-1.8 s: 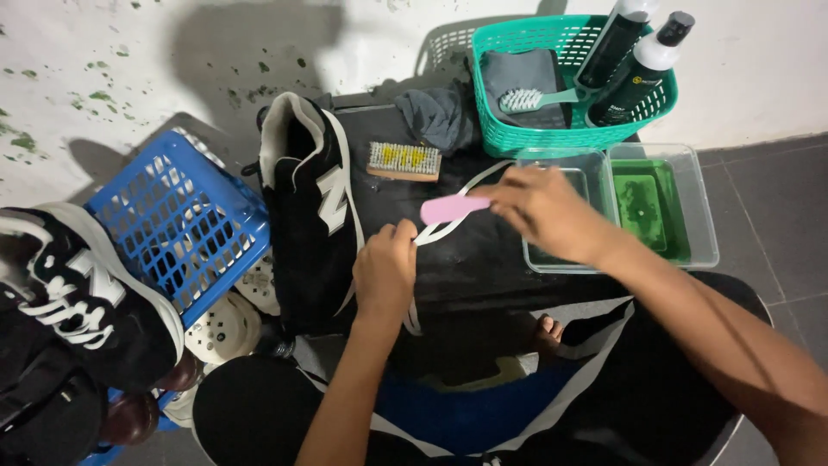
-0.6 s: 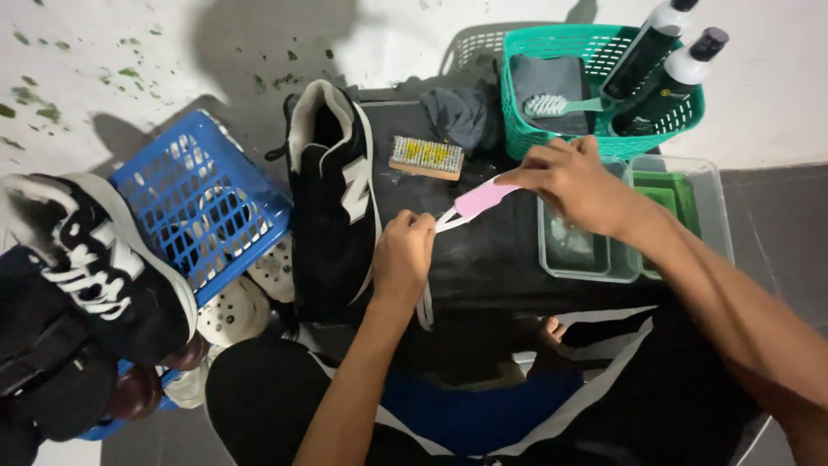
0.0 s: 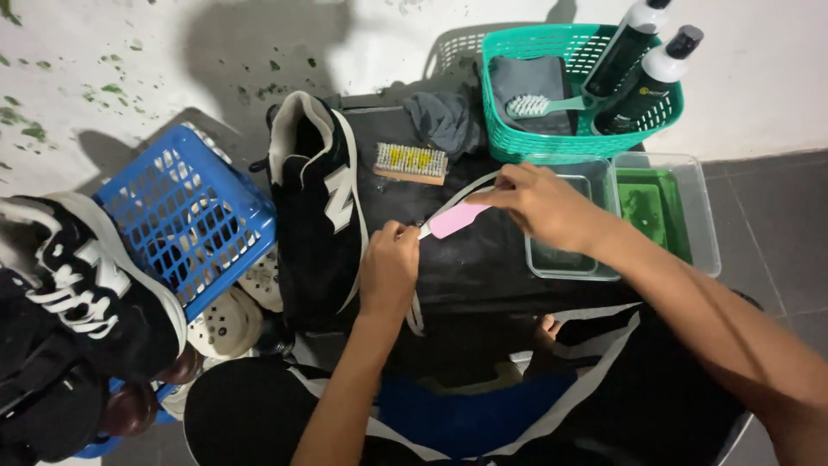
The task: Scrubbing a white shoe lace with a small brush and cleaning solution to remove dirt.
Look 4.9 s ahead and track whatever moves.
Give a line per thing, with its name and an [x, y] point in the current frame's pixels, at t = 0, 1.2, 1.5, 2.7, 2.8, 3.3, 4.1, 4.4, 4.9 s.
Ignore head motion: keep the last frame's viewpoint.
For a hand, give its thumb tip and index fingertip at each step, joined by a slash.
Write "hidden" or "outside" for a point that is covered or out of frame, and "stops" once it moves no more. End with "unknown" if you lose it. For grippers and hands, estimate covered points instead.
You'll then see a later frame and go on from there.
small pink brush: [463, 215] [451, 219] [489, 189] [485, 193] [476, 206] [479, 191] [483, 189] [487, 186] [500, 170]
white shoelace: [424, 232] [417, 238] [430, 226] [440, 220] [437, 223] [434, 223] [441, 218] [439, 217] [435, 219]
left hand: [416, 238]/[416, 240] [408, 247]/[416, 242] [410, 252]/[419, 237] [428, 225]/[427, 229] [422, 230]/[430, 230] [412, 226]/[419, 226] [429, 228]/[437, 226] [425, 227]/[433, 226] [416, 225]/[422, 228]
right hand: [513, 212]/[472, 202] [506, 220]/[464, 206] [535, 189]/[510, 187] [535, 190]/[499, 181] [528, 202]/[488, 192] [532, 192]/[491, 175] [531, 189]/[498, 180] [533, 188]/[498, 176] [548, 177]/[514, 171]

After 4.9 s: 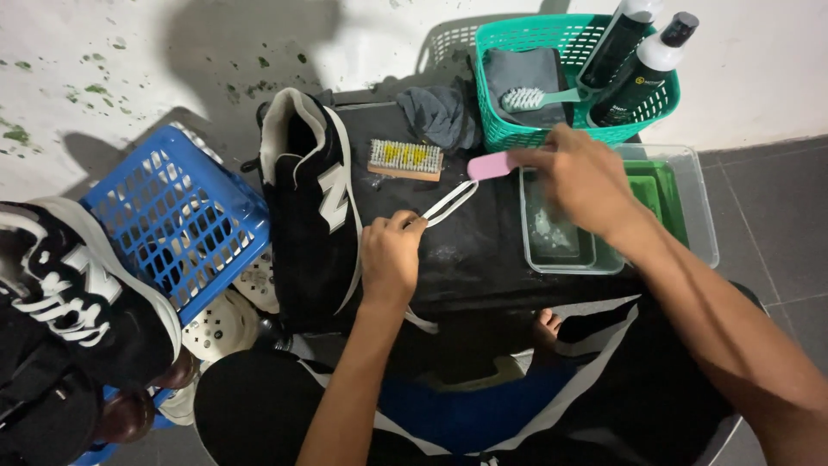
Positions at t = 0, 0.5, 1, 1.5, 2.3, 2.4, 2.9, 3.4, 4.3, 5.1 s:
small pink brush: [497, 164] [498, 174] [490, 170] [487, 177] [492, 171] [495, 166] [478, 199] [488, 191] [490, 181] [478, 187]
left hand: [413, 223]/[419, 225] [409, 216]/[409, 219] [407, 214]/[410, 222] [407, 219]/[415, 226] [409, 228]/[426, 222] [410, 224]/[422, 223] [426, 230]/[437, 222] [425, 224]/[430, 215] [429, 230]/[427, 225] [426, 238]/[428, 235]
right hand: [546, 171]/[511, 165] [550, 177]/[519, 168] [539, 176]/[502, 164] [536, 183]/[504, 171] [540, 186]/[507, 172] [546, 183]/[511, 165] [526, 199]/[492, 191] [534, 189]/[501, 182] [542, 182]/[504, 177] [525, 193]/[491, 180]

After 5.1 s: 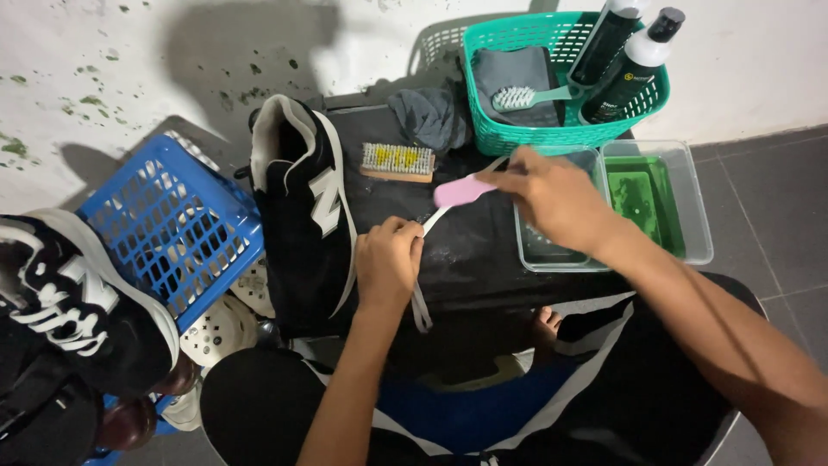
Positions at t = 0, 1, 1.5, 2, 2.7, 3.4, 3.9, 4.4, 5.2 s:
small pink brush: [468, 189] [466, 194] [467, 187] [451, 201] [499, 196] [552, 211] [452, 197] [445, 199] [470, 178]
left hand: [419, 241]/[421, 238] [412, 233]/[408, 232] [407, 223]/[403, 230] [418, 230]/[412, 231] [421, 230]/[414, 230] [414, 247]/[417, 230] [407, 251]/[417, 236] [399, 251]/[408, 243] [392, 255]/[406, 246]
right hand: [514, 193]/[481, 181] [512, 192]/[476, 182] [515, 186]/[481, 177] [499, 202]/[464, 194] [539, 184]/[510, 185] [579, 195]/[561, 190] [490, 185]/[462, 178] [485, 201]/[473, 204] [505, 176]/[489, 175]

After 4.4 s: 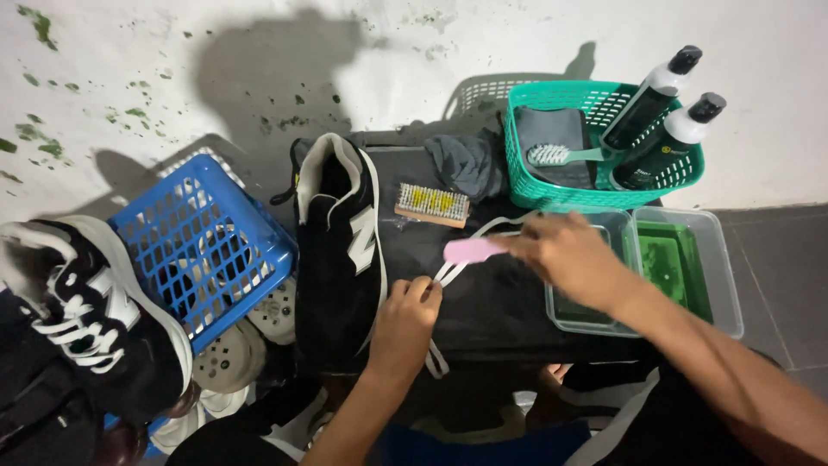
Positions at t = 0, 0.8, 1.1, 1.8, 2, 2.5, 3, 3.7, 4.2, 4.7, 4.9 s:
small pink brush: [479, 249] [507, 232] [511, 234] [504, 226] [478, 251] [500, 231] [495, 239] [492, 237] [494, 236] [490, 254] [510, 236]
left hand: [426, 295]/[435, 288] [420, 298]/[434, 291] [417, 298]/[430, 292] [415, 301]/[424, 305] [415, 302]/[424, 306] [416, 301]/[424, 303] [418, 297]/[430, 289] [419, 300]/[432, 292] [413, 304]/[423, 299] [438, 282]/[437, 278] [427, 283]/[432, 285]
right hand: [520, 256]/[507, 256] [544, 235]/[527, 231] [553, 234]/[527, 228] [544, 231]/[525, 223] [515, 254]/[501, 253] [538, 230]/[519, 230] [541, 234]/[517, 232] [542, 235]/[513, 236] [530, 243]/[516, 242] [528, 258]/[507, 245] [551, 237]/[531, 231]

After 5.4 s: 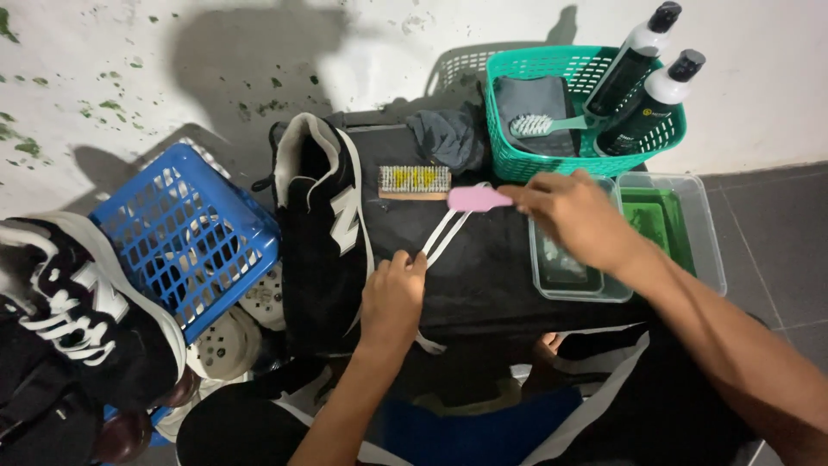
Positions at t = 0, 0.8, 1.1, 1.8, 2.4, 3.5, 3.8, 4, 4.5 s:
small pink brush: [481, 198] [470, 224] [484, 206] [491, 204] [468, 240] [475, 244] [495, 229] [481, 240] [474, 246]
white shoelace: [432, 250] [431, 253] [433, 250] [437, 251] [446, 232] [446, 258] [448, 253] [443, 257] [439, 261]
left hand: [408, 270]/[421, 257] [405, 269]/[420, 260] [406, 269]/[421, 259] [422, 262]/[429, 255] [429, 264]/[430, 262] [436, 261]/[439, 266] [430, 261]/[429, 270] stops
right hand: [521, 208]/[499, 201] [514, 223]/[487, 218] [523, 211]/[511, 210] [527, 205]/[512, 201] [503, 231]/[492, 235] [507, 231]/[500, 234] [526, 218]/[521, 219] [514, 232]/[505, 232] [505, 231]/[496, 233]

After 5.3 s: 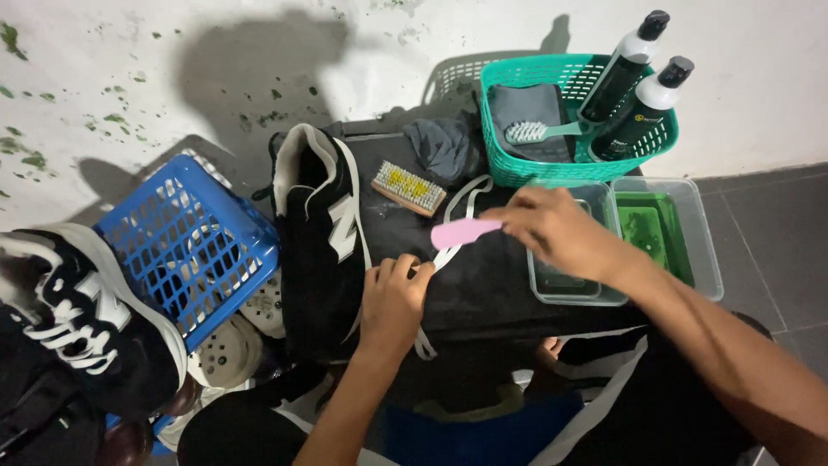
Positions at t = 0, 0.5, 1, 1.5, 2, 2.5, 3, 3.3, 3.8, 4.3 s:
small pink brush: [467, 230] [478, 221] [465, 243] [459, 251] [474, 232] [478, 216] [463, 230] [481, 205] [493, 180] [514, 161]
white shoelace: [441, 259] [438, 261] [429, 266] [426, 272] [435, 262] [435, 263] [434, 264] [437, 259] [431, 260] [450, 238]
left hand: [421, 274]/[428, 269] [418, 280]/[419, 284] [417, 273]/[421, 276] [422, 280]/[421, 274] [419, 275]/[423, 275] [413, 292]/[418, 287] [418, 279]/[416, 276] [417, 274]/[416, 278] [432, 204]/[447, 200] [463, 144]/[478, 151]
right hand: [507, 225]/[484, 222] [519, 214]/[487, 210] [505, 234]/[483, 230] [500, 242]/[477, 240] [516, 221]/[491, 216] [515, 215]/[500, 212] [500, 227]/[480, 220] [517, 209]/[504, 198] [537, 191]/[516, 172] [563, 173]/[537, 153]

